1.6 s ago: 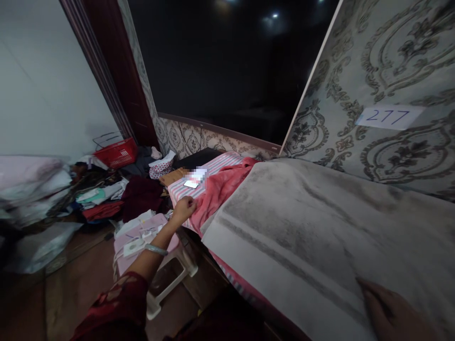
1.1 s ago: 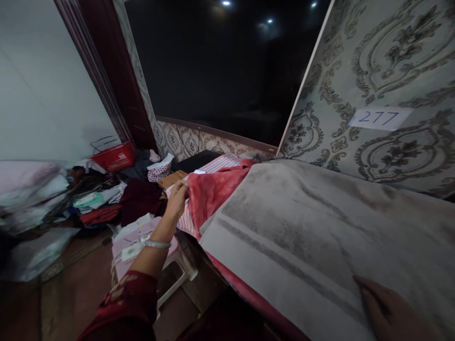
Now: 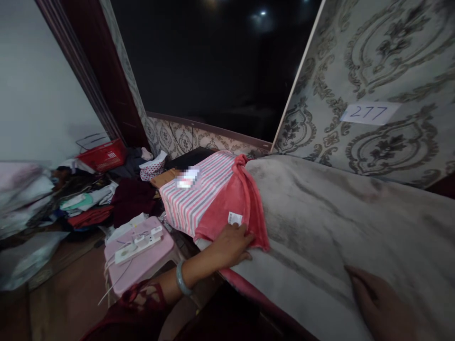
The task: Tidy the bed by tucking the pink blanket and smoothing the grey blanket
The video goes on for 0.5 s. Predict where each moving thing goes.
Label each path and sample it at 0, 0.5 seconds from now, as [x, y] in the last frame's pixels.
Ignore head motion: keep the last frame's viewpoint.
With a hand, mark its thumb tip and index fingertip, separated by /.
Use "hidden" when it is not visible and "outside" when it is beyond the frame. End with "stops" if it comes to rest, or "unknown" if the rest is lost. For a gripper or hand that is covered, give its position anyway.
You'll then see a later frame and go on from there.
pink blanket: [236, 203] [214, 192]
left hand: [250, 260]/[252, 240] [197, 193]/[201, 195]

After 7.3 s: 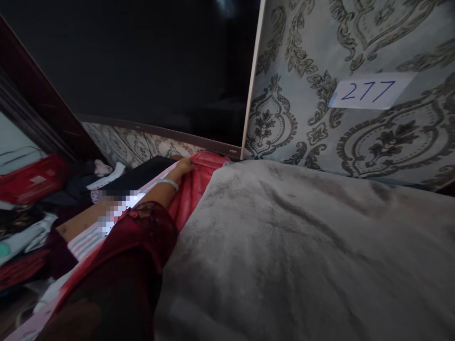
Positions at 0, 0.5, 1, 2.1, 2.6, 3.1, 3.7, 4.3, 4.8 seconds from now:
pink blanket: [193, 185] [170, 222] [143, 240] hidden hidden hidden hidden hidden hidden
left hand: [192, 167]/[194, 168] [145, 228]/[148, 209] [79, 252]/[93, 241] unknown

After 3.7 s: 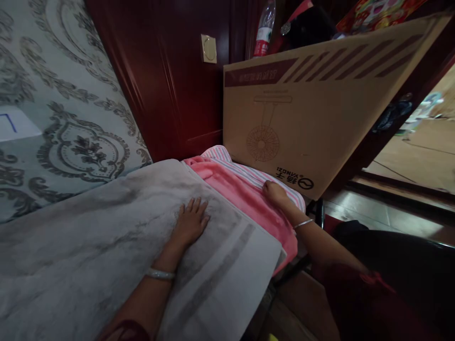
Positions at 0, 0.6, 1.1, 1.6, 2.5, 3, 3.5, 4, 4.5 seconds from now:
pink blanket: [245, 199] [249, 197] [222, 210] [218, 214] [230, 211] [221, 214] [212, 214] stops
left hand: [207, 218]/[207, 204] [207, 217]/[207, 204] [177, 198]/[183, 197] [184, 204]/[185, 198] [185, 203]/[185, 198] [185, 203]/[186, 200] stops
right hand: [264, 188]/[264, 187] [271, 184]/[268, 185] [201, 264]/[193, 268] [237, 183]/[238, 182] [277, 194]/[277, 196] [228, 179]/[227, 180] [171, 174]/[167, 172] unknown

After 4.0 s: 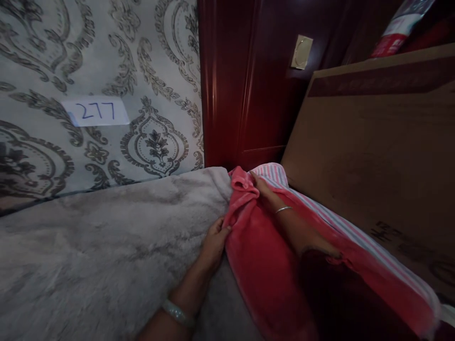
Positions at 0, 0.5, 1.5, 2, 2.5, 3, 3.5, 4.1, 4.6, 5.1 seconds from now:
pink blanket: [270, 260] [254, 241] [281, 242] [291, 233] [303, 237] [315, 241] [324, 244] [329, 256] stops
grey blanket: [121, 260] [121, 260] [121, 260] [121, 260] [121, 260] [121, 260] [121, 260] [121, 260] [121, 260] [131, 272]
left hand: [235, 227]/[236, 219] [236, 228]/[237, 222] [234, 222]/[236, 218] [242, 231]/[242, 224] [242, 226]/[242, 223] [243, 226]/[242, 222] [245, 231]/[250, 225] [257, 253]/[259, 232] [251, 243]/[253, 230] [244, 240]/[240, 223]

